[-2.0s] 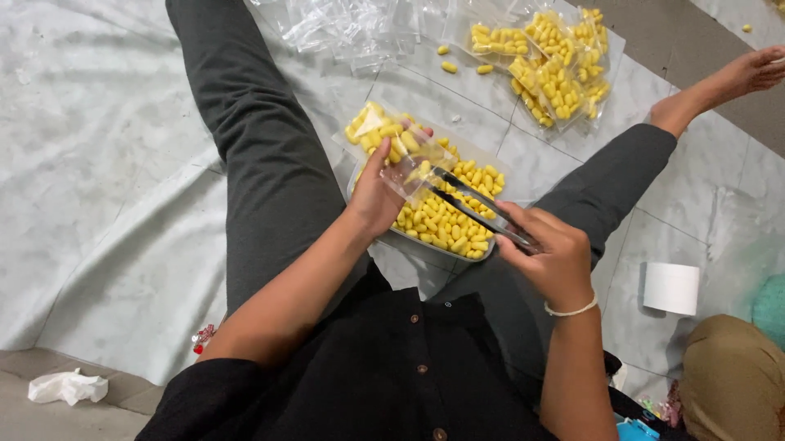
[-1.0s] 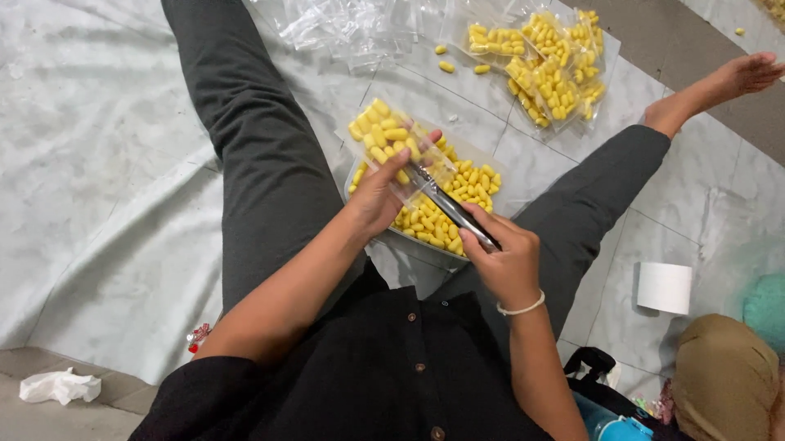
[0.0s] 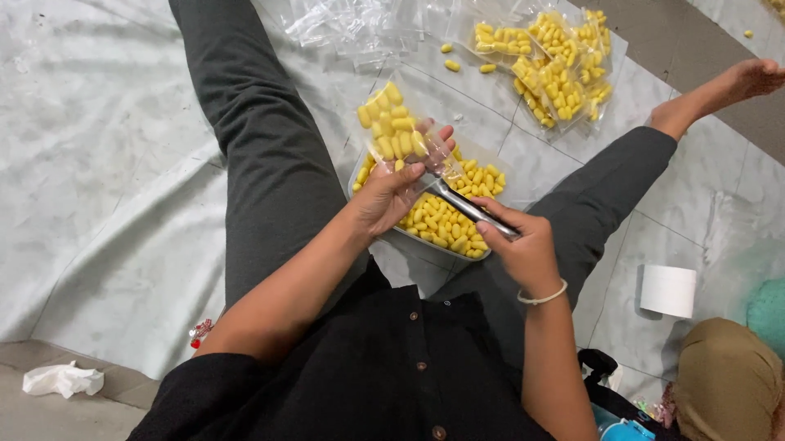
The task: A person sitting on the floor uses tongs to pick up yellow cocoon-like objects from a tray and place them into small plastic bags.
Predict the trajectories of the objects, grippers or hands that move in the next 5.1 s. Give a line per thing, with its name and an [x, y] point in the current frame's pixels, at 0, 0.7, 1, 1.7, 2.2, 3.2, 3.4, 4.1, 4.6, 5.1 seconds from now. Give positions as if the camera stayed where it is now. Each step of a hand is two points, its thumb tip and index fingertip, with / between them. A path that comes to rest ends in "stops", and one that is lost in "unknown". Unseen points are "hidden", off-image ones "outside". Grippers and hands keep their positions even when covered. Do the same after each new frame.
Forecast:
metal tongs: [469, 208] [510, 208] [482, 194] [492, 183] [497, 178] [438, 206] [447, 204] [458, 198] [456, 199] [444, 199]
small clear plastic bag of yellow cocoons: [400, 132] [385, 133] [383, 132] [380, 133] [371, 132] [364, 128] [369, 128] [373, 125] [382, 129] [389, 132]
left hand: [425, 165]/[429, 121] [401, 141]/[411, 119] [399, 140]/[409, 118] [395, 136]/[404, 116] [388, 136]/[396, 117] [376, 123]/[387, 105] [385, 129]/[391, 105] [390, 132]/[396, 108] [398, 136]/[407, 112] [403, 142]/[420, 125]
right hand: [475, 225]/[476, 200] [514, 228]/[521, 205] [486, 212]/[491, 193] [495, 201]/[499, 184] [512, 202]/[513, 181] [449, 232]/[454, 207] [463, 232]/[465, 203] [479, 226]/[479, 194] [475, 222]/[473, 194] [456, 223]/[457, 193]

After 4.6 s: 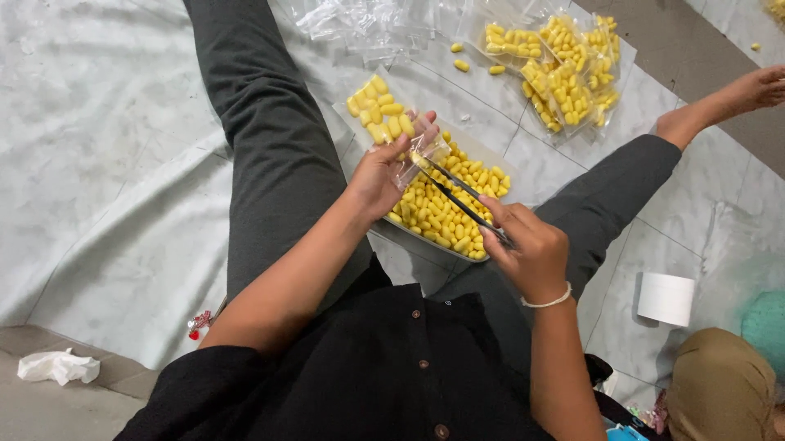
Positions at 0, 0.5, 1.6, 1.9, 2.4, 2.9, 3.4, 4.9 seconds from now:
metal tongs: [464, 200] [452, 199] [489, 213] [488, 172] [484, 187] [449, 214] [461, 214] [475, 203]
small clear plastic bag of yellow cocoons: [392, 126] [400, 130] [372, 121] [370, 119] [373, 121] [386, 133] [391, 135] [407, 144]
left hand: [408, 134]/[417, 110] [414, 140]/[431, 124] [395, 132]/[401, 116] [393, 134]/[401, 116] [390, 128]/[401, 112] [403, 125]/[414, 126] [410, 142]/[420, 122] [427, 160]/[430, 142]
right hand: [482, 224]/[482, 195] [463, 223]/[465, 193] [500, 238]/[503, 210] [491, 196]/[498, 173] [489, 211]/[496, 190] [458, 240]/[464, 218] [467, 241]/[475, 214] [483, 224]/[489, 199]

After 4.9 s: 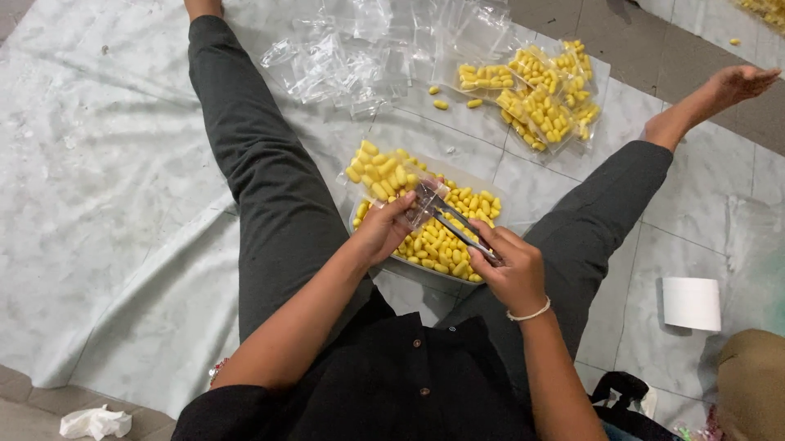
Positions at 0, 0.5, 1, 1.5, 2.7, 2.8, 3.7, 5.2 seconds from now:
metal tongs: [459, 227] [457, 228] [467, 218] [447, 181] [458, 217] [455, 219] [458, 219] [442, 224]
small clear plastic bag of yellow cocoons: [392, 181] [370, 177] [358, 174] [336, 168] [361, 173] [365, 176] [374, 178] [368, 172]
left hand: [412, 193]/[414, 177] [391, 173]/[401, 165] [379, 169]/[391, 158] [355, 165]/[366, 154] [384, 175]/[383, 164] [383, 177]/[393, 167] [392, 180]/[404, 178] [398, 184]/[391, 171]
right hand: [470, 246]/[471, 221] [471, 252]/[472, 226] [481, 242]/[481, 216] [469, 198]/[463, 180] [478, 234]/[476, 213] [474, 234]/[470, 217] [470, 242]/[470, 214] [453, 252]/[455, 228]

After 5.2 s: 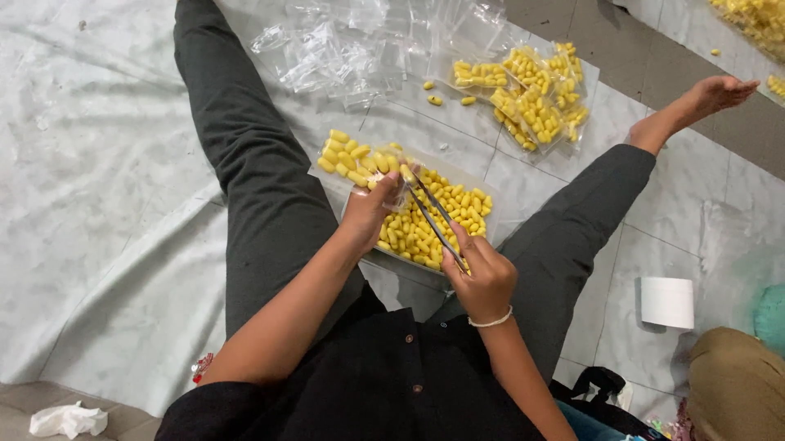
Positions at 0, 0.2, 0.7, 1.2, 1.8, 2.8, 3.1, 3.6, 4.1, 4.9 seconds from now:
metal tongs: [438, 220] [438, 217] [436, 210] [449, 209] [471, 210] [469, 210] [440, 209] [465, 207] [447, 218] [464, 227]
left hand: [393, 178]/[385, 165] [401, 181]/[390, 165] [392, 166]/[392, 156] [388, 166]/[396, 158] [376, 168]/[389, 165] [362, 156]/[377, 156] [367, 166]/[380, 164] [373, 164]/[391, 159] [382, 166]/[398, 157] [365, 161]/[385, 155]
right hand: [448, 248]/[452, 224] [446, 241]/[453, 216] [442, 234]/[447, 210] [460, 233]/[462, 212] [485, 235]/[487, 214] [479, 233]/[481, 214] [452, 237]/[457, 215] [480, 231]/[483, 209] [458, 240]/[457, 217] [472, 243]/[477, 226]

